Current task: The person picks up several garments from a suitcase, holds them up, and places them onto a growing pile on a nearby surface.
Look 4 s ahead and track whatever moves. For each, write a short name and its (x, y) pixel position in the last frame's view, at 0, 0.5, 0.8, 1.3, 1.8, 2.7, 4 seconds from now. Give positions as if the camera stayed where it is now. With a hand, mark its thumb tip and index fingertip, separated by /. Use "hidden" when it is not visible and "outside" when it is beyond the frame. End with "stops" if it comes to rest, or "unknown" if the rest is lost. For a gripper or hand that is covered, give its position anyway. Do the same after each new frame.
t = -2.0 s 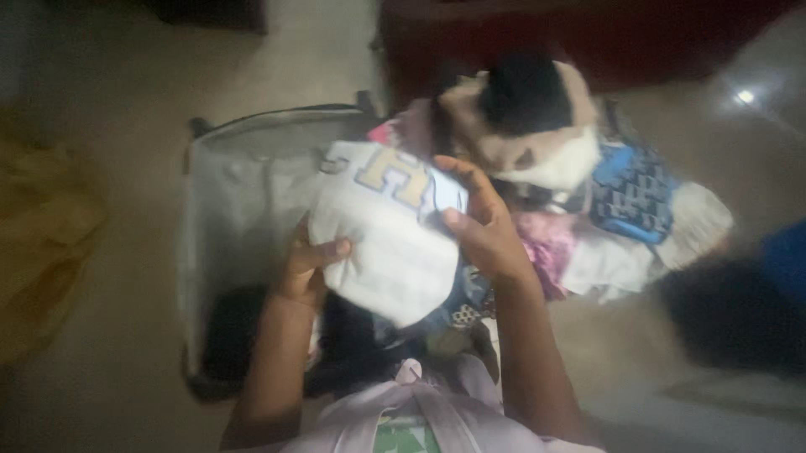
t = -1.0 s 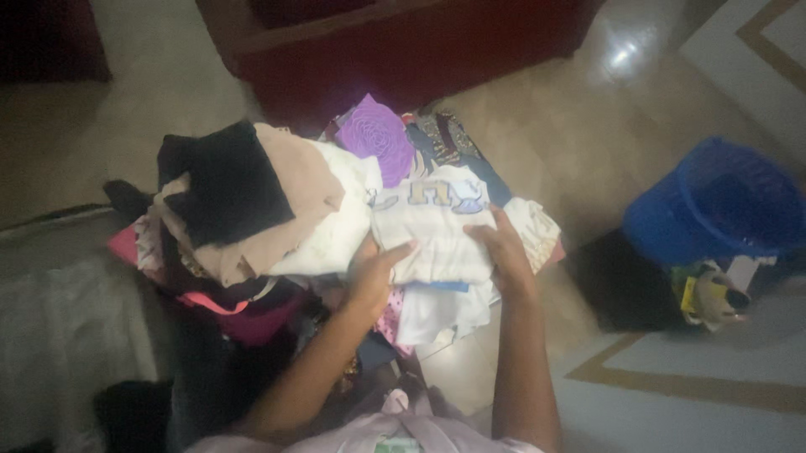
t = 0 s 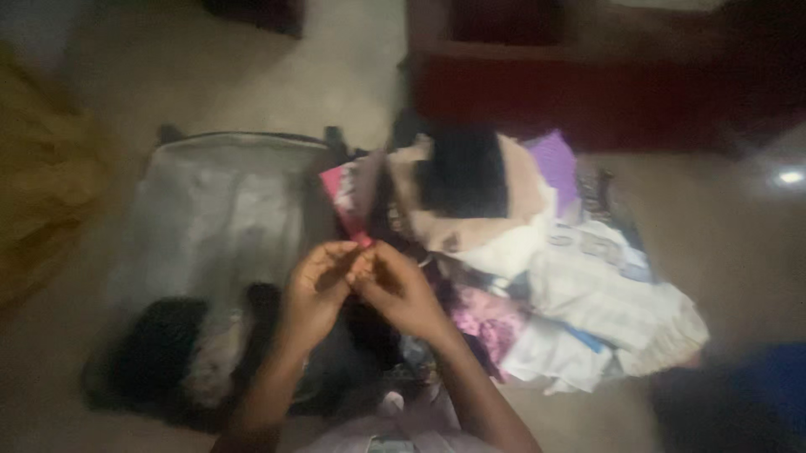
black garment with white dots: (154, 350) (154, 350) (154, 350) (154, 350) (206, 330) (224, 293) (618, 270)
large plain black garment: (262, 327) (277, 338) (281, 338) (286, 322) (284, 338) stops
left hand: (356, 270)/(356, 247) (278, 313)/(269, 292) (290, 313)/(282, 287) (279, 295)/(275, 277) (234, 313)/(204, 274) (254, 253)/(226, 217) (596, 268)/(571, 205)
right hand: (358, 283)/(359, 275) (282, 326)/(282, 307) (285, 331)/(289, 311) (289, 293)/(301, 273) (233, 321)/(226, 301) (233, 291)/(249, 259) (638, 249)/(664, 242)

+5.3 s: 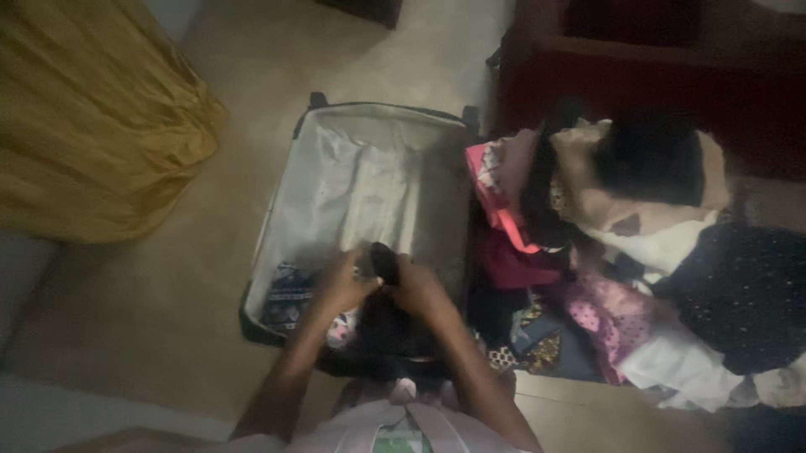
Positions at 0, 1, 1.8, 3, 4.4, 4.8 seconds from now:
large plain black garment: (382, 308) (392, 285) (586, 238) (765, 243) (787, 264) (787, 264)
left hand: (379, 280)/(360, 251) (388, 278)/(390, 259) (577, 245)/(584, 248) (751, 307)/(726, 240) (384, 309)/(384, 279) (420, 311)/(413, 272)
right hand: (383, 287)/(398, 265) (390, 240)/(409, 232) (647, 271)/(662, 236) outside (423, 290)/(433, 281) (430, 281)/(442, 274)

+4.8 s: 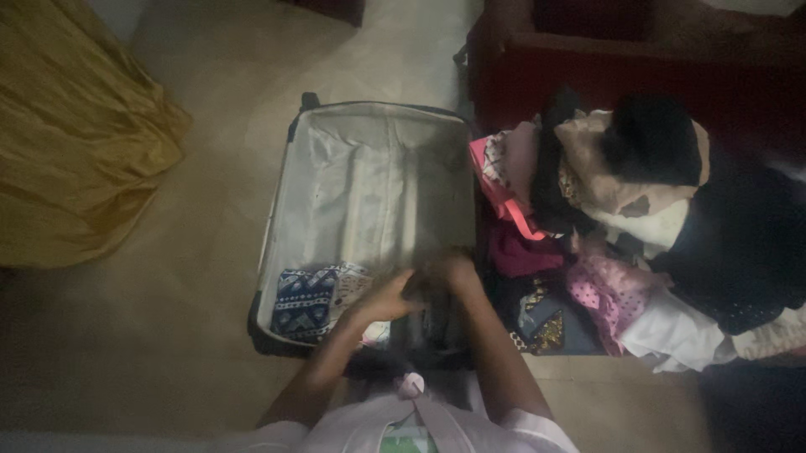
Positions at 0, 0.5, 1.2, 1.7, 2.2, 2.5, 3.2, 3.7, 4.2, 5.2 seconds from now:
folded light-wash denim: (435, 308) (434, 303) (419, 269) (449, 249) (517, 260) (567, 301) (548, 302) (579, 286) (556, 318) (556, 318)
lavender-blue folded garment: hidden hidden hidden hidden (569, 299) (621, 299) hidden hidden hidden hidden
left hand: (421, 307)/(411, 270) (432, 313)/(429, 277) (376, 249)/(394, 247) (409, 222)/(443, 224) (498, 238)/(534, 245) (543, 269)/(554, 263) (547, 284)/(541, 262) (558, 286)/(555, 262) (439, 247)/(439, 236) (346, 296)/(344, 284)
right hand: (427, 277)/(438, 270) (425, 267)/(435, 261) (404, 243)/(411, 221) (479, 243)/(502, 214) (589, 288)/(582, 272) (620, 305)/(586, 290) (566, 311)/(577, 312) (582, 287)/(616, 287) (444, 268)/(448, 259) (362, 316)/(367, 271)

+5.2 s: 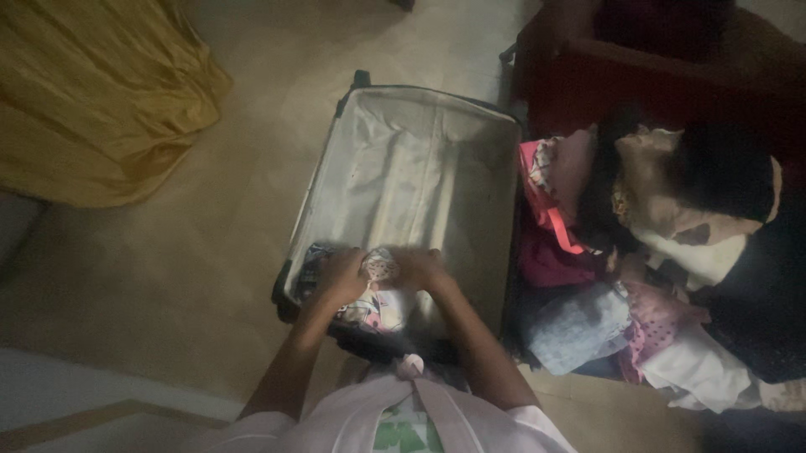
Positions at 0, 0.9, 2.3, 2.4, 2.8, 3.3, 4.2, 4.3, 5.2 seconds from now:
white multicolor printed garment: (378, 289) (381, 299) (556, 308) (558, 310) (585, 319) (585, 319) (585, 319) (585, 319) (579, 310)
navy and white patterned garment: (315, 271) (315, 271) (315, 271) (315, 271) (315, 271) (341, 279) (309, 274) stops
left hand: (364, 270)/(363, 259) (395, 259)/(389, 234) (556, 299)/(551, 269) (555, 301)/(552, 275) (488, 252)/(485, 236) (350, 265)/(333, 242) (361, 268)/(356, 245) (395, 259)/(395, 229) (579, 303)/(573, 281)
right hand: (378, 292)/(387, 250) (379, 280)/(381, 256) (598, 306)/(637, 294) (606, 306)/(646, 293) (551, 266)/(564, 266) (367, 278)/(375, 260) (351, 276)/(367, 245) (397, 262)/(415, 238) (610, 318)/(610, 309)

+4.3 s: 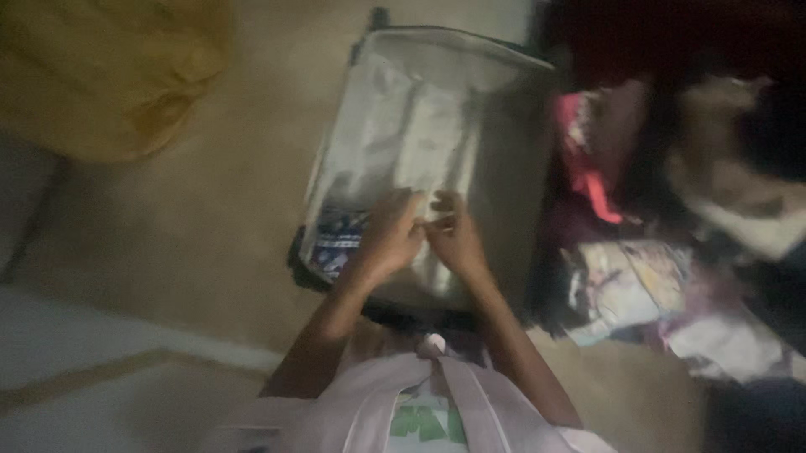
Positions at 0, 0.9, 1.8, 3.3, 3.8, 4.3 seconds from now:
folded light-wash denim: (610, 304) (610, 304) (610, 304) (626, 290) (634, 254) (474, 230)
white multicolor printed garment: (623, 287) (625, 277) (397, 249) (386, 238) stops
left hand: (421, 222)/(420, 190) (623, 271)/(617, 246) (389, 250)/(379, 210) (601, 283)/(600, 276) (577, 236)/(586, 235) (451, 198)/(443, 199)
right hand: (423, 226)/(442, 199) (660, 287)/(659, 277) (403, 232)/(406, 230) (627, 283)/(631, 284) (602, 254)/(612, 236) (464, 221)/(470, 207)

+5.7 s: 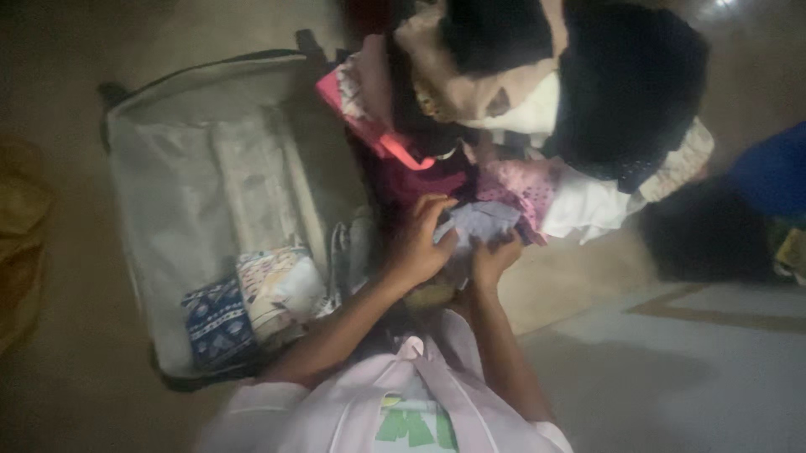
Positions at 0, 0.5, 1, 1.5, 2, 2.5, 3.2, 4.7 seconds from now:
lavender-blue folded garment: (479, 226) (494, 215) (350, 229) (329, 271) (325, 307) (318, 270) stops
small black folded garment: (496, 31) (496, 31) (496, 31) (496, 31) (496, 31) (496, 31) (485, 26) (351, 289)
left hand: (455, 233)/(450, 204) (480, 229)/(471, 199) (347, 223)/(323, 195) (338, 272)/(316, 247) (347, 258)/(315, 221) (462, 138)/(441, 93) (451, 128)/(433, 86) (345, 274)/(337, 249)
right hand: (474, 237)/(502, 227) (492, 225)/(492, 221) (373, 227)/(377, 202) (353, 296)/(355, 292) (370, 230)/(371, 213) (465, 77)/(485, 15) (506, 61)/(504, 14) (338, 273)/(342, 257)

